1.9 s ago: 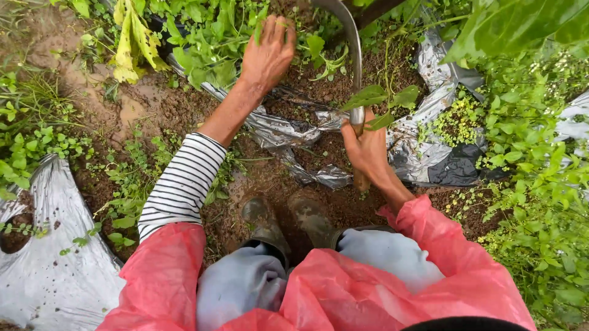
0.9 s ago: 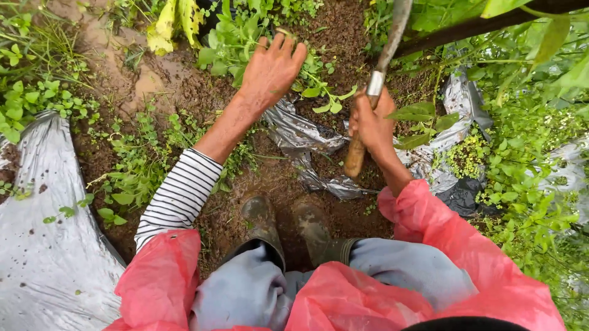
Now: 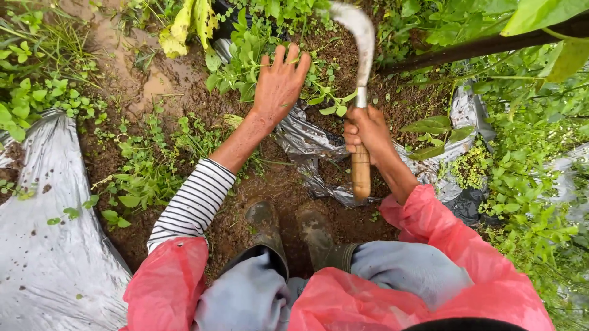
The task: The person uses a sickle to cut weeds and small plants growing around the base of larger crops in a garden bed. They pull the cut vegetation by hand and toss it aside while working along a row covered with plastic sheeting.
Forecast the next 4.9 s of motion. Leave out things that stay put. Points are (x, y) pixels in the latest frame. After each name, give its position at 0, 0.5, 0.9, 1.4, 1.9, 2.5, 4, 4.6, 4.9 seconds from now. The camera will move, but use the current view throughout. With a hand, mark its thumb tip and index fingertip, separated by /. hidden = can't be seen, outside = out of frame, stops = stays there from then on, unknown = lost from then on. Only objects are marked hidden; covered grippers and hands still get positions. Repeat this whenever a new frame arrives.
sickle with wooden handle: (363, 88) (371, 76) (362, 76) (373, 93) (379, 90) (380, 95) (346, 87) (323, 105) (329, 93)
bunch of broad-leaved weeds: (253, 63) (251, 66) (250, 64) (241, 27) (195, 15) (267, 40) (242, 31) (185, 54) (157, 116)
left hand: (287, 71)/(301, 53) (289, 72)/(300, 55) (287, 73)/(300, 56) (283, 28)/(285, 31) (251, 17)/outside (305, 53)/(318, 34) (232, 47)/(242, 4) (208, 35)/(205, 15) (185, 104)/(183, 96)
right hand: (352, 112)/(354, 114) (354, 104)/(357, 102) (349, 104)/(350, 105) (359, 117)/(358, 116) (361, 109)/(359, 112) (363, 118)/(363, 117) (329, 120)/(330, 119) (325, 130)/(322, 131) (324, 127)/(327, 126)

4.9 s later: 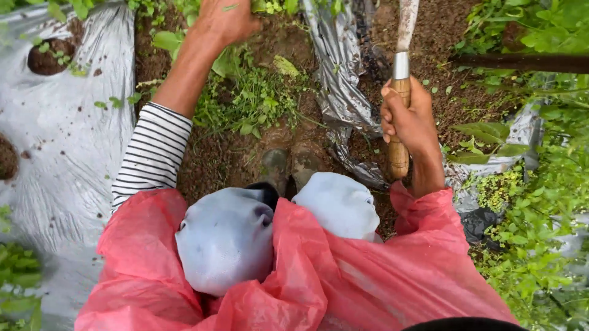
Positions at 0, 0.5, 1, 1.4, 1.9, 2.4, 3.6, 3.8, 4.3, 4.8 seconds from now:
sickle with wooden handle: (402, 58) (381, 50) (413, 36) (430, 38) (412, 49) (418, 69) (415, 44) (419, 42) (442, 43) (465, 43)
bunch of broad-leaved weeds: (216, 32) (196, 77) (202, 53) stops
left hand: (250, 27)/(251, 18) (249, 102)/(257, 55) outside outside outside outside outside outside outside outside
right hand: (383, 93)/(387, 93) (368, 83)/(372, 83) (391, 67)/(398, 65) (406, 68)/(413, 67) (399, 83)/(399, 84) (405, 97)/(407, 100) (402, 74)/(403, 72) (396, 78)/(399, 77) (405, 73)/(407, 72) (426, 67)/(427, 66)

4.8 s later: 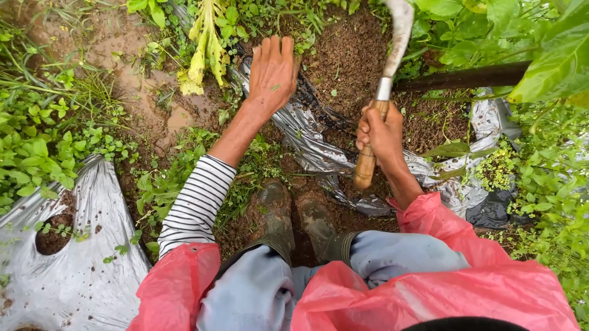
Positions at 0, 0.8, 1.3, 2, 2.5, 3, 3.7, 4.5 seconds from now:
sickle with wooden handle: (387, 82) (386, 78) (368, 86) (395, 75) (404, 79) (375, 85) (370, 69) (401, 35)
clump of thin weed sprigs: hidden (293, 21) (285, 21) (295, 33) (295, 33) (295, 33) (288, 29) (285, 29)
left hand: (293, 58)/(288, 51) (289, 69)/(292, 54) (289, 69)/(292, 56) (287, 71)/(289, 62) (286, 75)/(287, 66) (289, 72)/(289, 70) (283, 76)/(289, 63) (285, 77)/(293, 61)
right hand: (365, 112)/(365, 110) (369, 106)/(367, 106) (363, 115)/(359, 115) (368, 108)/(365, 108) (377, 110)/(376, 108) (365, 113)/(361, 111) (360, 101)/(356, 98) (366, 72)/(364, 69)

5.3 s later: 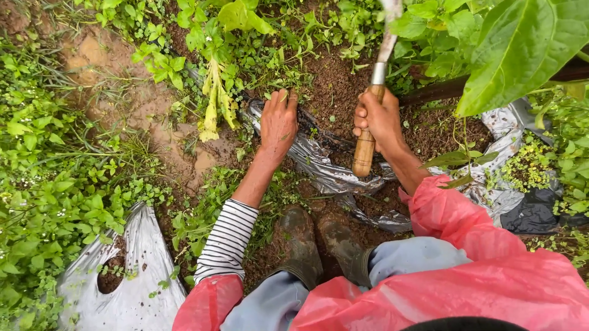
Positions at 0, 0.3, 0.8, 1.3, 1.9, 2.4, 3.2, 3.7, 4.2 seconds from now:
sickle with wooden handle: (380, 66) (377, 74) (342, 95) (365, 55) (349, 57) (357, 51) (332, 92) (356, 60) (360, 60)
right hand: (359, 103)/(358, 100) (358, 113)/(355, 111) (347, 120)/(344, 119) (351, 95)/(347, 93) (341, 93)/(338, 93) (341, 84)/(338, 83) (341, 116)/(339, 115) (344, 97)/(342, 97) (345, 96)/(344, 96)

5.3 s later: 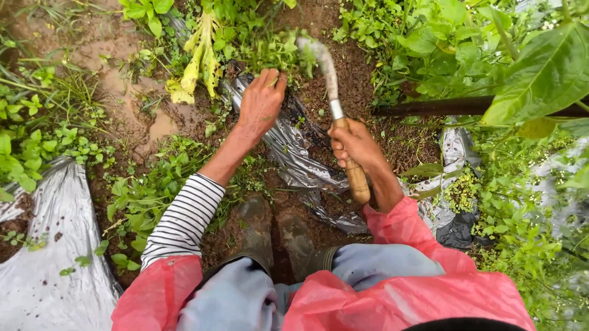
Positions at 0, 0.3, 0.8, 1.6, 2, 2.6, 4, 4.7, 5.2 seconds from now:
sickle with wooden handle: (334, 102) (317, 99) (307, 85) (324, 84) (300, 56) (307, 67) (351, 105) (332, 119) (304, 134)
clump of thin weed sprigs: (283, 51) (268, 46) (246, 35) (227, 171) (227, 171) (227, 171) (227, 171) (227, 171) hidden
handful of small leafy weeds: hidden hidden hidden (232, 5) (215, 9) (230, 27) (269, 73) (278, 60) (228, 145)
left hand: (276, 84)/(280, 75) (250, 74)/(258, 56) (267, 79)/(268, 51) (235, 61)/(244, 54) (226, 32)/(220, 34) (219, 44)/(228, 35) (273, 98)/(264, 76) (270, 68)/(280, 61) (237, 163)/(225, 141)
right hand: (336, 126)/(332, 127) (321, 122)/(318, 124) (310, 115)/(308, 115) (319, 111)/(317, 111) (300, 75)/(300, 87) (307, 83)/(309, 96) (345, 128)/(343, 135) (330, 141)/(330, 148) (306, 156)/(315, 162)

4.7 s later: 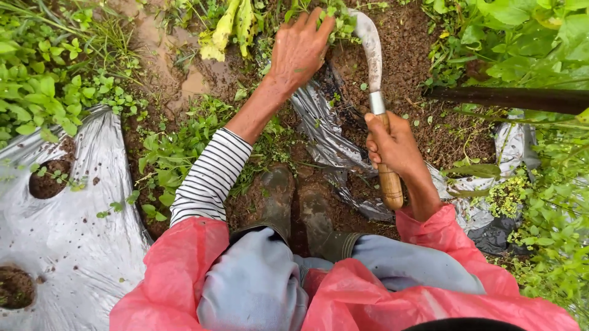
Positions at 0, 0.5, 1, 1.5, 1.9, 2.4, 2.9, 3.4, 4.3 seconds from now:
sickle with wooden handle: (375, 95) (341, 109) (374, 50) (350, 33) (365, 33) (368, 67) (378, 60) (363, 95) (455, 230)
handful of small leafy weeds: (322, 20) (259, 112) (257, 133) stops
left hand: (313, 29)/(325, 21) (266, 133)/(256, 108) (291, 23)/outside (257, 9)/(269, 15) (267, 22)/(277, 24) (273, 51)/(282, 60) (292, 66)/(284, 30) (270, 88)/(271, 104) (388, 132)/(386, 123)
right hand: (368, 120)/(367, 128) (340, 134)/(349, 141) (360, 76)/(362, 86) (346, 62)/(348, 72) (357, 65)/(361, 76) (363, 91)/(367, 101) (365, 86)/(368, 95) (355, 119)/(363, 126) (442, 239)/(442, 242)

